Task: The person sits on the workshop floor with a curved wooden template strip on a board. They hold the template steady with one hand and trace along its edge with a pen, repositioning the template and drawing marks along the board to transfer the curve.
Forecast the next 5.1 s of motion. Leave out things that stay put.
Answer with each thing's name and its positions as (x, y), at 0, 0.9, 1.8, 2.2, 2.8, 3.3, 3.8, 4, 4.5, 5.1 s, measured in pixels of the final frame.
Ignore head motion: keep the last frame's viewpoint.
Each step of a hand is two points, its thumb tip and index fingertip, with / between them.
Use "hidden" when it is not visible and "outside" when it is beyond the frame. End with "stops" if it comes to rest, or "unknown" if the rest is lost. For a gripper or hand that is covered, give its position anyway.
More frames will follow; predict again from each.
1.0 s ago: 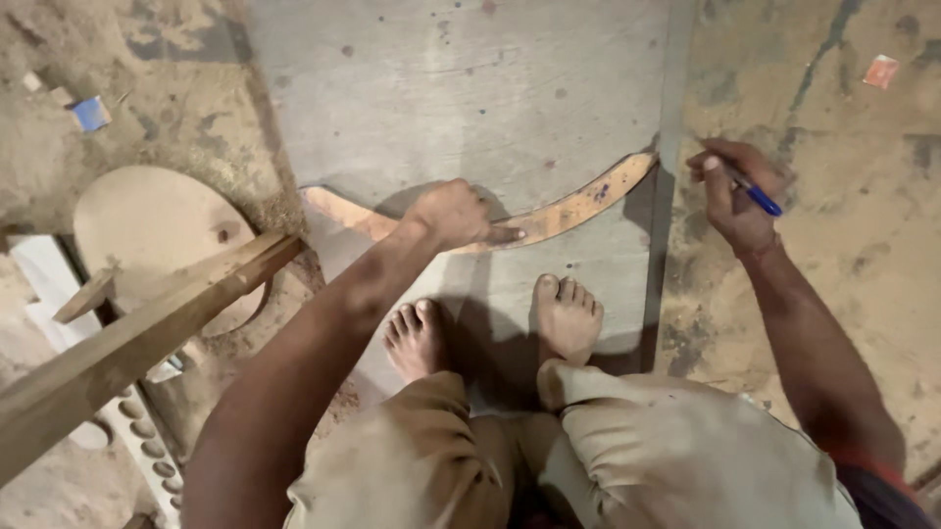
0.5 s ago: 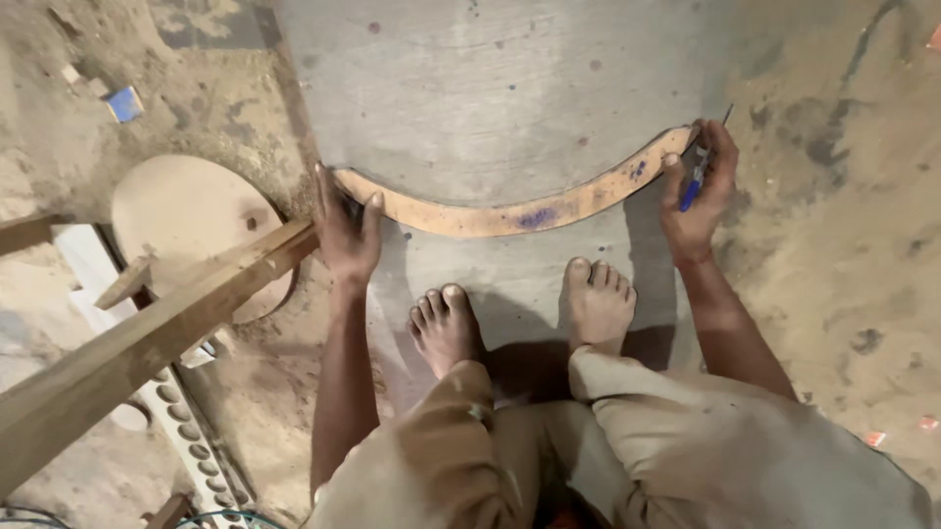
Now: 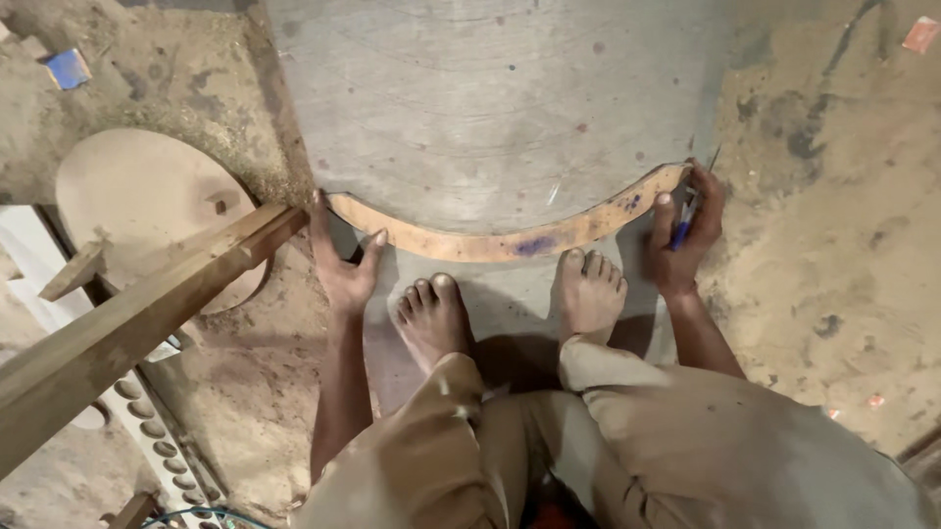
blue pen: (691, 206) (687, 207) (682, 201) (690, 203) (686, 207) (681, 206) (687, 203) (686, 202) (685, 205) (676, 231)
left hand: (384, 232)/(316, 197) (392, 238)/(322, 200) (395, 233)/(320, 193) (391, 235)/(320, 196) (392, 235)/(319, 194) (395, 232)/(322, 194) (395, 235)/(320, 194) (396, 235)/(320, 194) (491, 273)/(479, 232) (523, 293)/(517, 244)
right hand: (665, 195)/(694, 166) (663, 192)/(694, 159) (663, 189)/(695, 157) (663, 191)/(695, 160) (664, 191)/(695, 163) (654, 189)/(692, 158) (653, 188)/(695, 160) (650, 190)/(693, 160) (649, 188)/(696, 159) (649, 188)/(672, 157)

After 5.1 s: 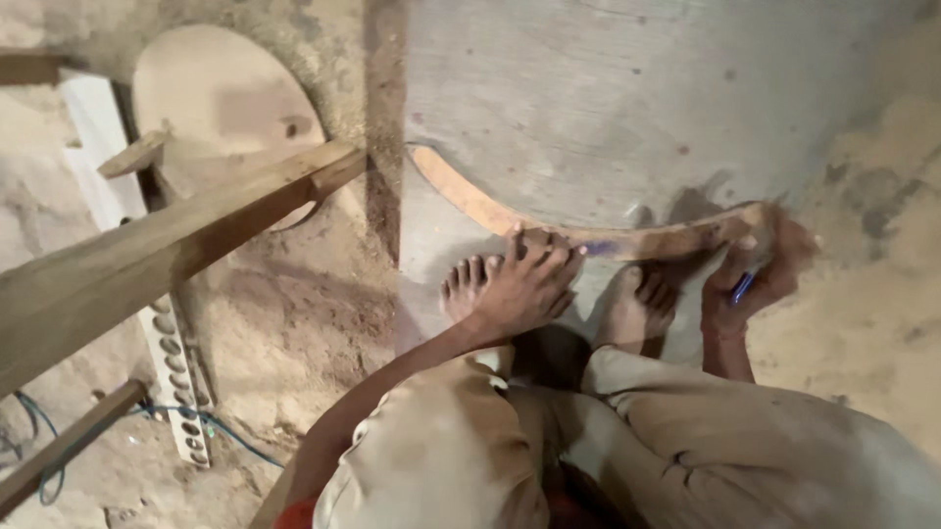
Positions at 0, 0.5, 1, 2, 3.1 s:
curved wooden template strip: (581, 242) (566, 244) (562, 241) (550, 242) (564, 238)
blue pen: (748, 278) (464, 126) (473, 149) (754, 200) (792, 269)
left hand: (570, 296)/(579, 247) (568, 288)/(580, 252) (563, 289)/(581, 247) (557, 304)/(572, 251) (517, 187)/(575, 198)
right hand: (734, 229)/(768, 205) (441, 139)/(435, 132) (458, 157)/(447, 147) (748, 211)/(729, 209) (781, 238)/(790, 226)

